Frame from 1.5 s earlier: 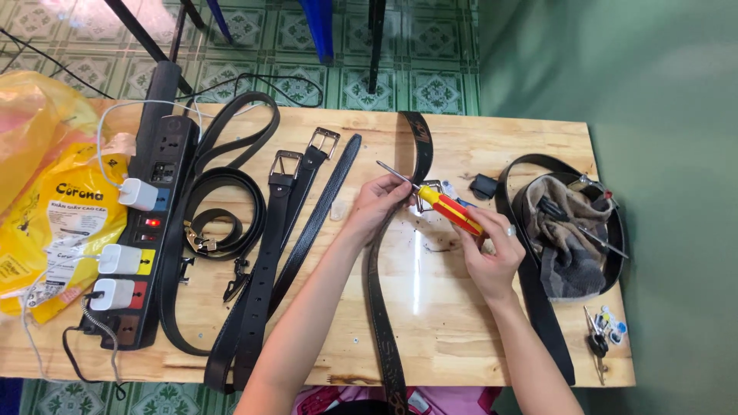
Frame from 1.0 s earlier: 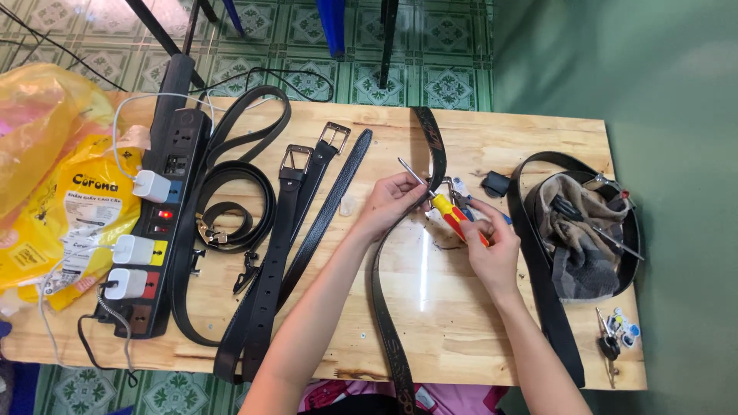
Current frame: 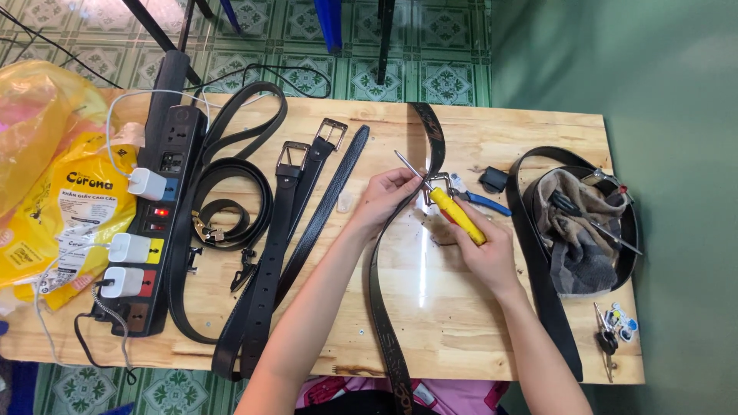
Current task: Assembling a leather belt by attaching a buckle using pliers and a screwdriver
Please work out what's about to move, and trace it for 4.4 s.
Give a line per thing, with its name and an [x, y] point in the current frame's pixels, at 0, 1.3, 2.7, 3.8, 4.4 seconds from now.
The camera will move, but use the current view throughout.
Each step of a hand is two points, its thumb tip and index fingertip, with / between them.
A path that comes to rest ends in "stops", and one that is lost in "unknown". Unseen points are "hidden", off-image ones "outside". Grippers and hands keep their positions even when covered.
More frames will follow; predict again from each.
yellow and red screwdriver: [443, 201] [447, 247] [458, 281] [521, 215] [472, 209]
black belt strap with printed lettering: [382, 233] [378, 239] [383, 244] [398, 219] [400, 224]
left hand: [423, 177]/[423, 178] [436, 200]/[422, 211] [440, 210]/[444, 213] [403, 168]/[412, 148] [405, 169]/[415, 151]
right hand: [449, 227]/[455, 202] [461, 272]/[449, 263] [464, 316]/[473, 289] [565, 240]/[539, 230] [492, 236]/[490, 210]

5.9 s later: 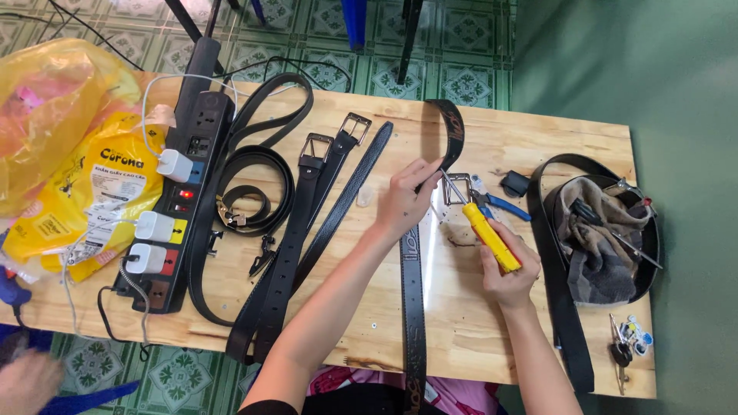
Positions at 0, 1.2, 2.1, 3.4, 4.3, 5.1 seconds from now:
yellow and red screwdriver: [477, 218] [469, 209] [467, 235] [461, 248] [474, 239] [482, 238]
black belt strap with printed lettering: [411, 234] [415, 239] [416, 241] [435, 235] [431, 229] [431, 235]
left hand: [439, 173]/[449, 161] [450, 193]/[467, 183] [458, 218]/[460, 219] [439, 171]/[446, 184] [435, 169]/[441, 156] [447, 181]/[464, 167]
right hand: [482, 242]/[491, 221] [455, 236]/[470, 204] [451, 244]/[453, 244] [446, 266]/[449, 264] [457, 258]/[462, 255] [482, 254]/[479, 229]

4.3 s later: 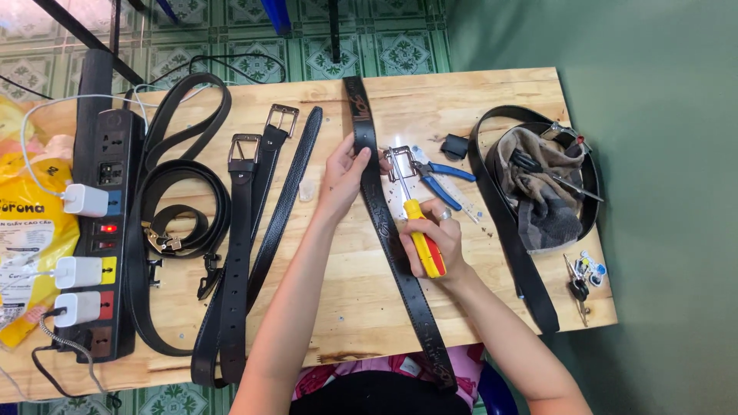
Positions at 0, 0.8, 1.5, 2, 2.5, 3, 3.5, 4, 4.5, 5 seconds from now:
yellow and red screwdriver: [415, 213] [422, 210] [416, 198] [416, 195] [412, 187] [393, 206] [396, 206] [396, 208] [405, 226] [410, 231]
black belt strap with printed lettering: [378, 210] [377, 217] [367, 222] [366, 223] [375, 235] [369, 233] [373, 234] [374, 230] stops
left hand: [368, 149]/[372, 133] [381, 158]/[394, 141] [373, 151]/[382, 133] [376, 156]/[387, 140] [398, 176]/[411, 158] [397, 163]/[386, 151] [409, 169]/[408, 187] [392, 161]/[399, 187] [390, 155]/[397, 180] [380, 147]/[384, 175]
right hand: [403, 235]/[407, 232] [424, 227]/[418, 202] [407, 215]/[410, 205] [411, 210]/[411, 203] [402, 204]/[400, 196] [391, 227]/[386, 226] [394, 232]/[384, 224] [395, 232]/[387, 236] [401, 251]/[400, 253] [406, 259]/[407, 256]

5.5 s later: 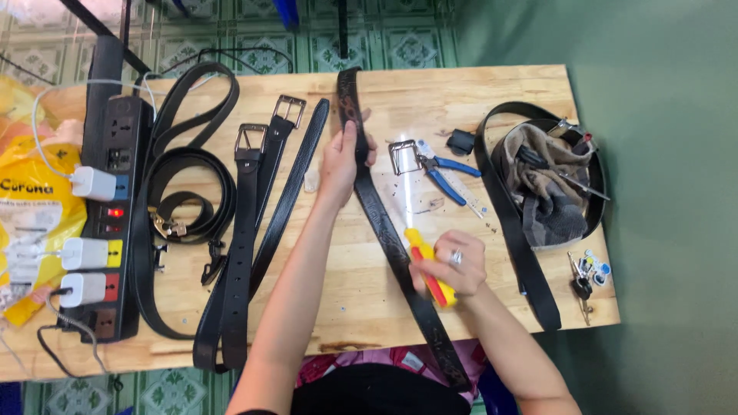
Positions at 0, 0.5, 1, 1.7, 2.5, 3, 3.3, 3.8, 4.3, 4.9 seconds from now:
yellow and red screwdriver: [417, 244] [432, 200] [444, 194] [440, 193] [443, 196] [441, 195] [445, 197] [437, 198] [422, 194] [405, 191]
black belt strap with printed lettering: [375, 210] [384, 206] [400, 210] [394, 208] [398, 210] [397, 209] [397, 210] [400, 206] [399, 207] [393, 198]
left hand: [350, 120]/[371, 117] [363, 150]/[389, 127] [390, 192]/[405, 137] [377, 143]/[404, 146] [388, 171]/[405, 148] [390, 186]/[404, 144] [397, 174]/[403, 153] [394, 171]/[395, 162] [391, 169]/[390, 154] [374, 155]/[381, 149]
right hand: [414, 272]/[417, 266] [420, 218]/[424, 218] [434, 210]/[438, 209] [430, 208]/[434, 207] [433, 209]/[435, 208] [430, 210]/[434, 210] [435, 212]/[439, 212] [428, 222]/[427, 220] [415, 216]/[413, 217] [403, 219]/[391, 217]

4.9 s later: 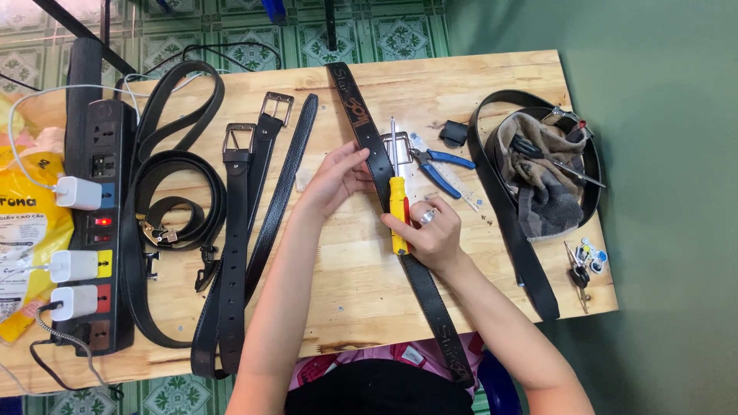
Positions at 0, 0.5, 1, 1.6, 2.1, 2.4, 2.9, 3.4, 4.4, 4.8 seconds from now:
yellow and red screwdriver: [398, 189] [397, 190] [416, 181] [416, 185] [429, 178] [446, 169] [435, 179] [428, 188] [407, 198] [418, 179]
black belt strap with printed lettering: [386, 196] [385, 196] [399, 198] [396, 197] [407, 200] [423, 203] [374, 190] [366, 185] [355, 185] [356, 187]
left hand: [366, 152]/[372, 147] [368, 153]/[376, 144] [378, 172]/[374, 143] [362, 151]/[361, 129] [380, 154]/[380, 144] [416, 196]/[417, 184] [370, 154]/[349, 111] [357, 141]/[364, 126] [350, 132]/[374, 140] [358, 143]/[371, 131]
right hand: [396, 218]/[385, 217] [391, 220]/[382, 217] [407, 210]/[403, 205] [407, 206]/[405, 205] [421, 192]/[424, 192] [433, 190]/[436, 191] [426, 201]/[427, 204] [419, 209]/[422, 212] [405, 216]/[413, 211] [420, 191]/[448, 185]

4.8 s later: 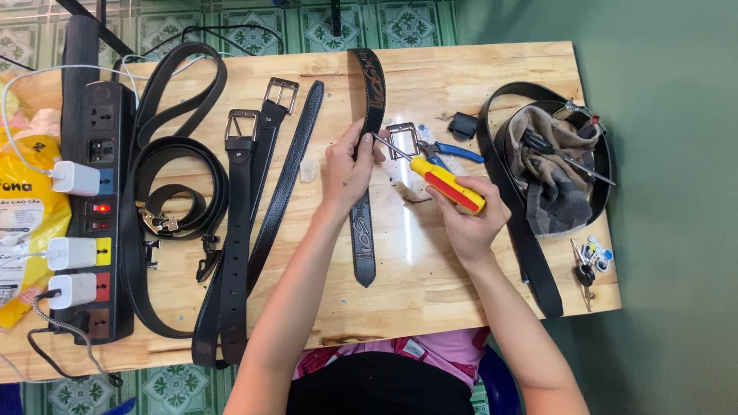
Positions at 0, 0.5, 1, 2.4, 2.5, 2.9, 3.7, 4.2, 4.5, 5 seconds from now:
right hand: [430, 184]/[460, 179] [424, 186]/[444, 176] [429, 183]/[442, 170] [422, 187]/[433, 166] [426, 184]/[431, 170] [426, 184]/[430, 173] [432, 184]/[424, 181] [423, 192]/[432, 172] [435, 192]/[417, 191] [440, 183]/[439, 166]

